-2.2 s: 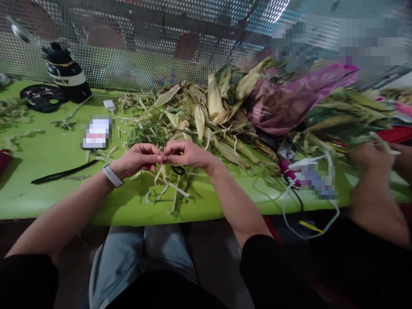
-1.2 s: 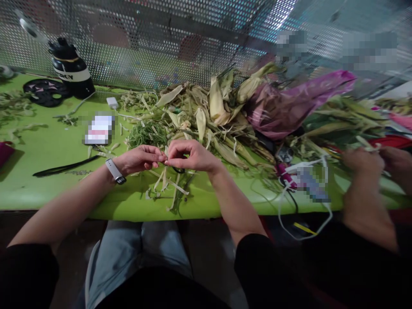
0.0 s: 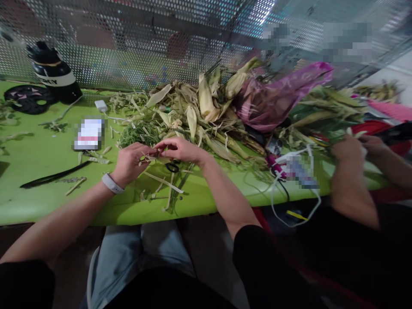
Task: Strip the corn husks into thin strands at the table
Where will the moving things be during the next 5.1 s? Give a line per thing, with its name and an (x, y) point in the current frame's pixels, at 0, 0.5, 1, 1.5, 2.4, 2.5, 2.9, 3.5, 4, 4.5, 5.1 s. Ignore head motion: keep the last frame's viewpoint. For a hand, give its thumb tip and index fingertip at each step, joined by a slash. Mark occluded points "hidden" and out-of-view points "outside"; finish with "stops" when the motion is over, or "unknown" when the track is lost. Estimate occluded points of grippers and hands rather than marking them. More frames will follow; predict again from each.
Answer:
knotted bunch of pale corn husk strips: (153, 156) (157, 156) (157, 156) (158, 155) (159, 153) (159, 152) (154, 154) (157, 153) (153, 146) stops
left hand: (152, 159)/(157, 154) (154, 154)/(155, 152) (153, 156)/(155, 154) (155, 156)/(156, 153) (154, 148)/(148, 152) (152, 145)/(148, 148) (157, 149)/(158, 156) (158, 158)/(159, 158) (149, 140)/(151, 143) (150, 142)/(147, 146) (151, 150)/(148, 144)
right hand: (161, 155)/(155, 152) (164, 149)/(162, 149) (156, 148)/(164, 154) (156, 145)/(163, 147) (164, 142)/(170, 147) (164, 141)/(170, 145) (157, 169)/(163, 169) (161, 161)/(156, 152) (155, 144)/(158, 145) (158, 143)/(160, 145) (160, 141)/(161, 141)

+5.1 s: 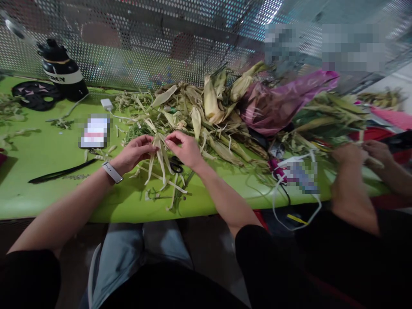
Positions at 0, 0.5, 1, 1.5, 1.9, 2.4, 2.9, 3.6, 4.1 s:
knotted bunch of pale corn husk strips: (159, 148) (158, 143) (158, 144) (164, 155) (157, 149) (159, 148) (160, 149) (158, 147) (157, 146)
left hand: (157, 150)/(154, 143) (156, 144)/(152, 141) (153, 144)/(153, 142) (164, 156)/(164, 153) (158, 149)/(155, 149) (157, 146)/(152, 149) (157, 148)/(154, 149) (156, 146)/(158, 147) (157, 141)/(154, 145)
right hand: (166, 142)/(166, 141) (163, 145)/(167, 151) (164, 149)/(163, 145) (170, 141)/(168, 146) (161, 147)/(168, 151) (167, 151)/(170, 153) (171, 140)/(170, 135) (158, 155)/(160, 158) (164, 144)/(164, 142)

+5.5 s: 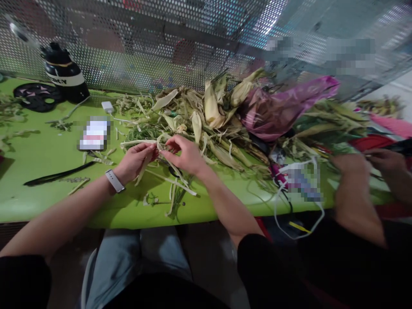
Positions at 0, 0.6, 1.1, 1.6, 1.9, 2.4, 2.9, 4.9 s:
knotted bunch of pale corn husk strips: (158, 147) (152, 146) (153, 145) (152, 146) (154, 145) (148, 145) (152, 144) (156, 147)
left hand: (157, 146)/(156, 148) (155, 144)/(156, 150) (155, 145)/(156, 148) (155, 149)/(150, 152) (153, 148)/(150, 156) (153, 145)/(157, 151) (155, 146)/(156, 149) (161, 152)/(154, 160)
right hand: (164, 151)/(167, 148) (146, 172)/(152, 164) (148, 169)/(151, 166) (154, 168)/(157, 170) (161, 154)/(167, 162) (151, 162)/(159, 165) (151, 166)/(153, 167) (166, 146)/(168, 153)

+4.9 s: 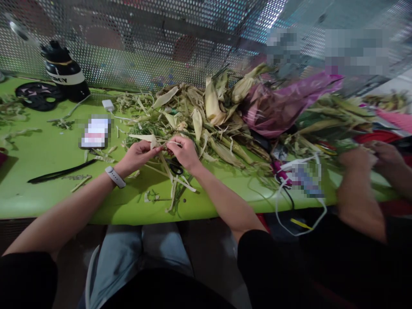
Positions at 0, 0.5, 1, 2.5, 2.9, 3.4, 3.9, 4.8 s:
left hand: (162, 149)/(155, 158) (154, 142)/(155, 147) unknown
right hand: (167, 143)/(169, 150) (161, 153)/(152, 145) (160, 146)/(159, 147) (165, 141)/(166, 144) (163, 142)/(165, 148) (162, 142)/(163, 143) (166, 150)/(166, 150) (167, 152)/(166, 153)

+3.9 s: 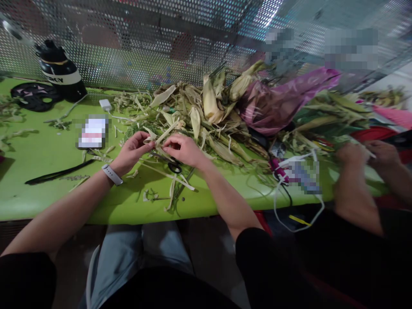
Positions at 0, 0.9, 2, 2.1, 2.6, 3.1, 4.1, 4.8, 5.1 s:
knotted bunch of pale corn husk strips: (158, 142) (156, 145) (160, 153) (159, 153) (158, 148) stops
left hand: (155, 145)/(151, 140) (155, 144)/(150, 141) (159, 160)/(161, 157) (158, 157)/(160, 153) (155, 147)/(152, 149) (159, 146)/(155, 149) (156, 145)/(149, 144) (158, 147)/(151, 144) (160, 150)/(152, 146)
right hand: (164, 149)/(164, 149) (165, 151)/(164, 152) (162, 146)/(165, 148) (163, 144)/(166, 146) (160, 142)/(165, 144) (161, 141)/(165, 144) (168, 139)/(163, 147) (156, 148)/(163, 159) (157, 150)/(163, 160)

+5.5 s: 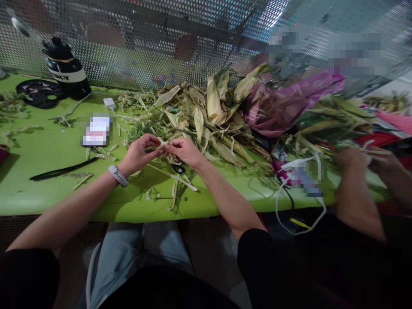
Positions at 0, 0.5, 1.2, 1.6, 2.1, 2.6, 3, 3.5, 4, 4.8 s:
knotted bunch of pale corn husk strips: (163, 148) (171, 161) (171, 157) (164, 148) (166, 149) (157, 142) (155, 138) (161, 140) stops
left hand: (166, 152)/(159, 147) (170, 160)/(170, 159) (171, 159)/(170, 162) (165, 152)/(164, 153) (166, 150)/(167, 156) (161, 141)/(160, 149) (160, 141)/(161, 141) (163, 145)/(162, 144) (165, 151)/(159, 146) (163, 150)/(162, 152)
right hand: (161, 147)/(168, 153) (163, 144)/(170, 148) (176, 132)/(177, 132) (166, 141)/(168, 143) (174, 129)/(174, 138) (161, 150)/(167, 154) (166, 145)/(169, 148) (166, 147)/(162, 144) (164, 144)/(166, 150) (165, 138)/(168, 146)

